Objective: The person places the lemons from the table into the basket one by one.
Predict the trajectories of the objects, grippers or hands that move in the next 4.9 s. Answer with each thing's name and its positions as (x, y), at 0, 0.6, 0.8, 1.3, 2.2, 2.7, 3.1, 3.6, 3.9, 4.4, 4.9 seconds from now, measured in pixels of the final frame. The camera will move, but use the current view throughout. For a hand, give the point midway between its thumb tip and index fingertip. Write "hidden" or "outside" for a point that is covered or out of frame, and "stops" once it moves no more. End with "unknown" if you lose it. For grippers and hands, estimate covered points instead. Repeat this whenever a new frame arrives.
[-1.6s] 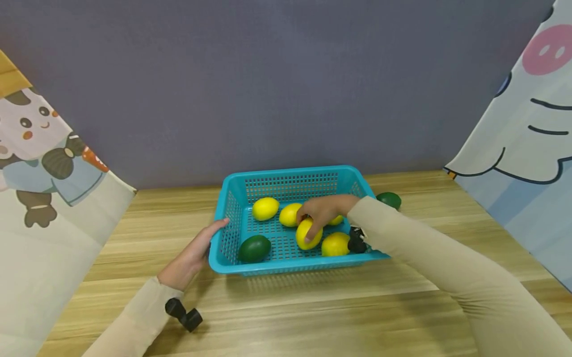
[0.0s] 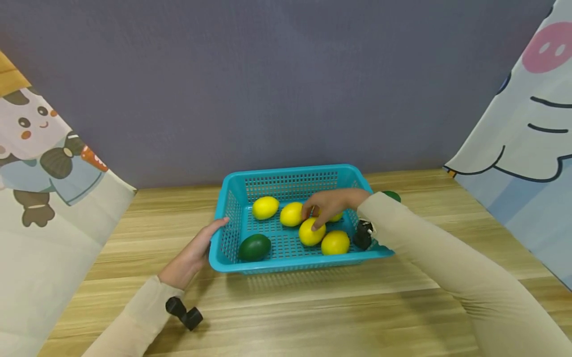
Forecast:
dark green lemon: (388, 199) (388, 199) (388, 199) (388, 199) (388, 199) (387, 201) (387, 199) (388, 198) (390, 197) (397, 188) (391, 182)
right hand: (309, 226) (321, 202) (327, 194) (355, 177) (384, 182) (384, 195) (384, 198) (385, 198) (387, 196) (394, 184) (387, 178)

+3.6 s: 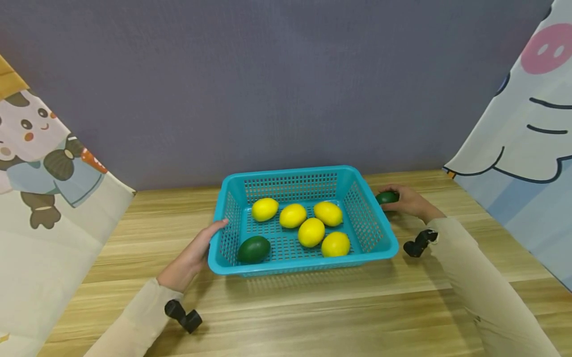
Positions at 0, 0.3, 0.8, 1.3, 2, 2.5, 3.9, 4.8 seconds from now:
dark green lemon: (387, 199) (390, 198) (396, 189) (390, 183) (359, 175) (323, 180) (282, 231) (284, 243)
right hand: (385, 199) (387, 197) (394, 185) (387, 179) (354, 172) (318, 179) (279, 239) (281, 249)

